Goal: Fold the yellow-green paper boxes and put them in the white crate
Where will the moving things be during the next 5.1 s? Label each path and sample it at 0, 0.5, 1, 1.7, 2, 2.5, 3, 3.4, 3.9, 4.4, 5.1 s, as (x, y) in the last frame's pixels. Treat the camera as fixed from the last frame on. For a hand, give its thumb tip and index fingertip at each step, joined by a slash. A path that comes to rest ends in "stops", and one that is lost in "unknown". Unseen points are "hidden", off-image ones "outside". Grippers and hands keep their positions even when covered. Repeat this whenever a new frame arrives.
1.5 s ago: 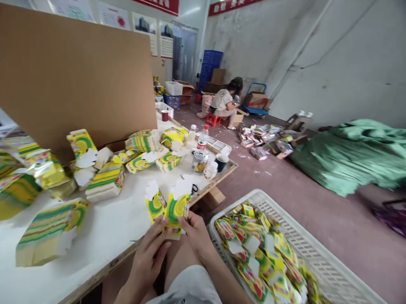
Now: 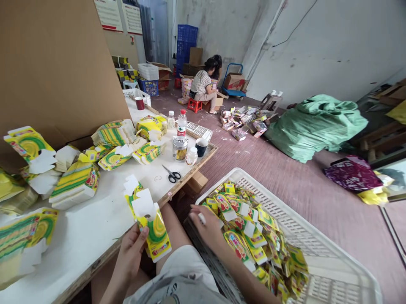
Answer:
yellow-green paper box: (154, 231) (151, 226) (161, 229) (161, 249) (158, 241) (158, 243) (168, 237) (193, 214) hidden hidden hidden
yellow-green paper box: hidden hidden hidden (134, 202) (134, 202) (134, 202) (134, 202) (130, 202) (127, 202) (129, 234) (145, 235)
left hand: (149, 226)/(152, 216) (145, 227)/(141, 215) (157, 229)/(148, 211) (158, 246)/(153, 214) (157, 236)/(158, 215) (158, 237)/(158, 215) (168, 231)/(166, 211) (132, 207)/(129, 209) (126, 207)/(126, 206) (125, 238)/(140, 224) (144, 230)/(142, 211)
right hand: (192, 215)/(189, 208) (178, 231)/(176, 228) (220, 241)/(219, 244) (168, 223)/(167, 221) (168, 221)/(163, 217) (166, 229)/(162, 215) (178, 213)/(175, 209) (187, 205)/(187, 201) (152, 221)/(149, 219) (145, 229)/(149, 222) (156, 225)/(155, 205)

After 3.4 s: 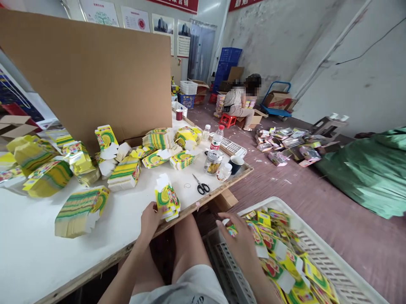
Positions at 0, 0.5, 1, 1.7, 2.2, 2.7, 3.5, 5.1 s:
yellow-green paper box: (164, 199) (165, 199) (176, 227) (187, 234) (189, 244) (187, 241) (233, 230) hidden
yellow-green paper box: hidden hidden hidden hidden (169, 200) (169, 200) (165, 200) (177, 246)
left hand: (164, 205)/(161, 206) (161, 203)/(160, 202) (168, 230)/(178, 222) (181, 229)/(180, 211) (186, 238)/(188, 219) (187, 234)/(189, 214) (162, 205)/(158, 204) (181, 224)/(188, 224)
right hand: (221, 219)/(220, 216) (187, 223)/(183, 221) (184, 228)/(185, 223) (192, 228)/(192, 209) (205, 215)/(203, 212) (191, 230)/(190, 216) (227, 225)/(227, 219) (192, 227)/(192, 223)

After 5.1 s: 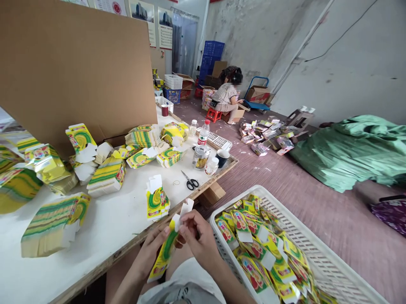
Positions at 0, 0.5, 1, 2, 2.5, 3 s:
yellow-green paper box: (166, 248) (164, 248) (164, 250) (177, 229) (180, 251) (179, 243)
right hand: (181, 227)/(181, 222) (177, 235)/(176, 228) (176, 238)/(172, 230) (184, 223)/(185, 207) (186, 225)/(184, 234) (184, 234)/(181, 219)

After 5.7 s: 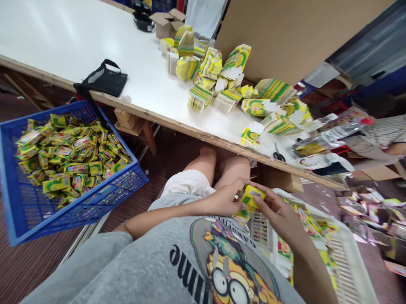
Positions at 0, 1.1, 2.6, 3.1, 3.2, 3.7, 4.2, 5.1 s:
yellow-green paper box: (249, 202) (338, 230) hidden hidden hidden hidden hidden hidden
yellow-green paper box: (251, 137) (251, 137) (241, 170) (244, 182) (242, 183) (240, 181) (239, 184) hidden
yellow-green paper box: hidden hidden (279, 127) (279, 127) (279, 127) (279, 127) (279, 127) (290, 140)
left hand: (247, 207)/(259, 186) (267, 180)/(267, 170) (271, 155)/(266, 152) (275, 163)/(271, 158) (276, 164)/(272, 159) (264, 165)/(266, 160) (269, 169)/(269, 161) (272, 142)/(266, 147)

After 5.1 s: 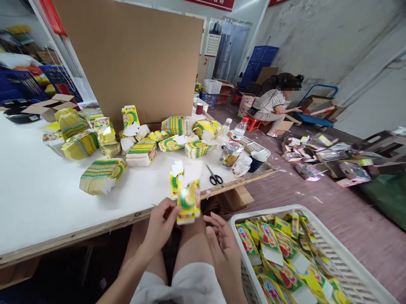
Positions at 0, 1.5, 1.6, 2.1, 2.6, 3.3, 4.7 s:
yellow-green paper box: (188, 199) (195, 267) (196, 267) (191, 260) (192, 256) (323, 248) (348, 269)
left hand: (178, 205)/(178, 212) (193, 262)/(192, 236) (194, 263)/(194, 228) (190, 253)/(195, 228) (191, 253)/(194, 228) (173, 190)/(168, 184) unknown
right hand: (210, 227)/(211, 218) (204, 243)/(199, 248) (206, 240)/(203, 240) (199, 245)/(195, 231) (198, 244)/(199, 229) (295, 255)/(298, 249) (216, 243)/(214, 232)

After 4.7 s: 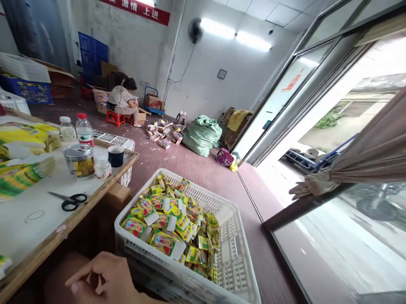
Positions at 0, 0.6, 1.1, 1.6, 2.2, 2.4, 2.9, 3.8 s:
yellow-green paper box: hidden (28, 303) outside outside outside outside outside outside
right hand: (71, 295)/(58, 287) outside/(56, 283) outside outside outside outside outside (47, 299)/(38, 298)

